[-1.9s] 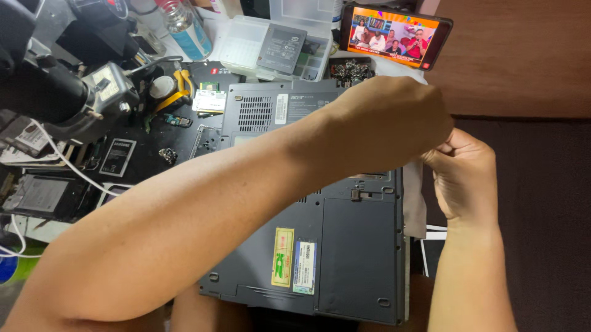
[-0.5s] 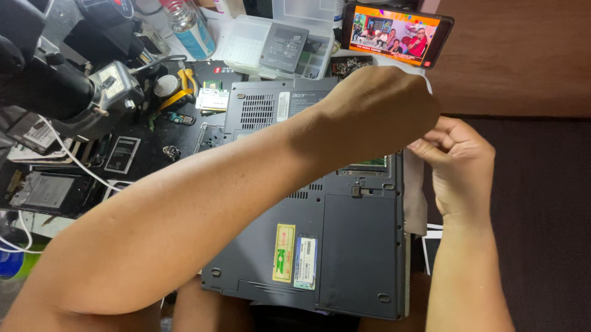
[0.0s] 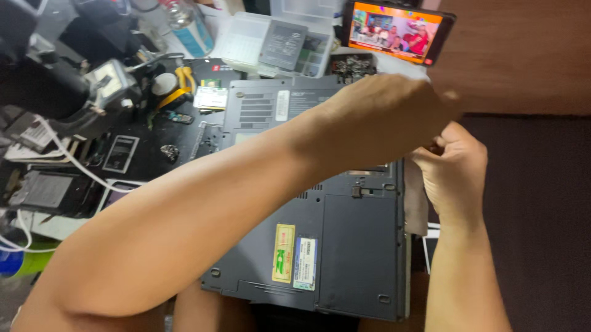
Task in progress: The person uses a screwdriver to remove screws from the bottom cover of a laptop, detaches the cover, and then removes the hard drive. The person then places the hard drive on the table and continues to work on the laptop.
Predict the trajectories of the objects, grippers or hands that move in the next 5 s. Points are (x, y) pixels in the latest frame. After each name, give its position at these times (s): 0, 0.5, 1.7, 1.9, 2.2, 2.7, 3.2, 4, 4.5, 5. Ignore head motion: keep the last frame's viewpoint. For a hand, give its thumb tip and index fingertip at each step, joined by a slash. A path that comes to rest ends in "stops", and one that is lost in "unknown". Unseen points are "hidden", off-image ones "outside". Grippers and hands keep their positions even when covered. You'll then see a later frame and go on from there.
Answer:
slim metal screwdriver: hidden hidden hidden hidden hidden (324, 222) (328, 232) (342, 245) stops
left hand: (429, 125)/(443, 107) (420, 128)/(436, 109) (399, 134)/(420, 112) (397, 128)/(410, 105) (375, 106)/(364, 93) (325, 205)/(313, 202) (331, 218)/(319, 213) (348, 238)/(333, 230) stops
right hand: (399, 140)/(407, 129) (400, 136)/(402, 129) (391, 147)/(401, 136) (388, 148)/(397, 138) (384, 142)/(383, 120) (409, 142)/(430, 113) (411, 134)/(434, 107) (347, 61)/(334, 42) (337, 73)/(322, 57) (340, 78)/(322, 54)

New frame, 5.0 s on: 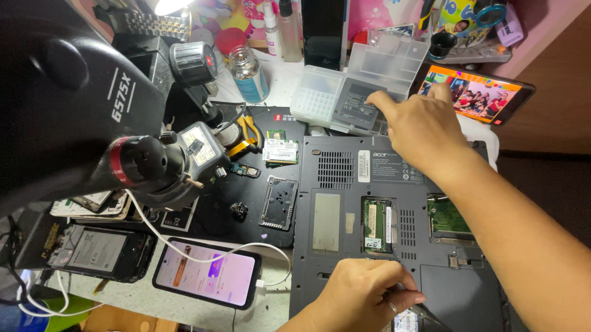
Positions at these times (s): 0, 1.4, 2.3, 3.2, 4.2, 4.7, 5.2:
slim metal screwdriver: (418, 308) (420, 311) (420, 311) (386, 321) (366, 259) (386, 248) (387, 239)
left hand: (420, 300)/(404, 291) (423, 303)/(406, 292) (420, 302)/(405, 292) (389, 316)/(371, 298) (368, 253)/(354, 251) (391, 253)/(377, 249) (386, 241)/(373, 240)
right hand: (391, 127)/(374, 103) (392, 128)/(374, 105) (398, 115)/(395, 85) (465, 199)/(476, 183) (451, 188)/(456, 174) (448, 237)/(446, 221) (452, 233)/(452, 223)

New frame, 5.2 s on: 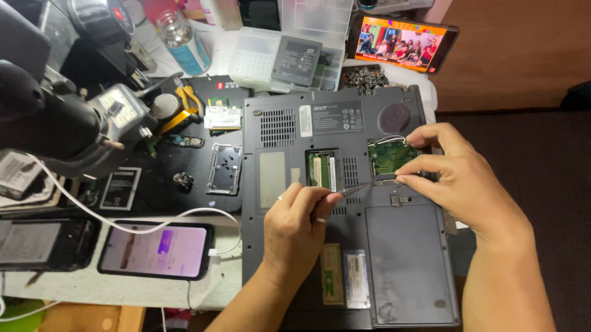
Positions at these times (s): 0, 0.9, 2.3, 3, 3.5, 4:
slim metal screwdriver: (340, 194) (333, 207) (285, 169) (278, 170) (285, 174) (292, 175)
small metal bracket: (395, 199) (395, 199) (442, 158) hidden hidden hidden
left hand: (339, 196)/(327, 196) (347, 207)/(327, 202) (266, 168)/(268, 176) (260, 171)/(261, 181) (267, 172)/(268, 181) (279, 173)/(277, 180)
right hand: (403, 183)/(402, 174) (428, 151)/(430, 153) (444, 143)/(442, 137) (414, 162)/(408, 152) (400, 174)/(394, 160) (395, 189)/(389, 181)

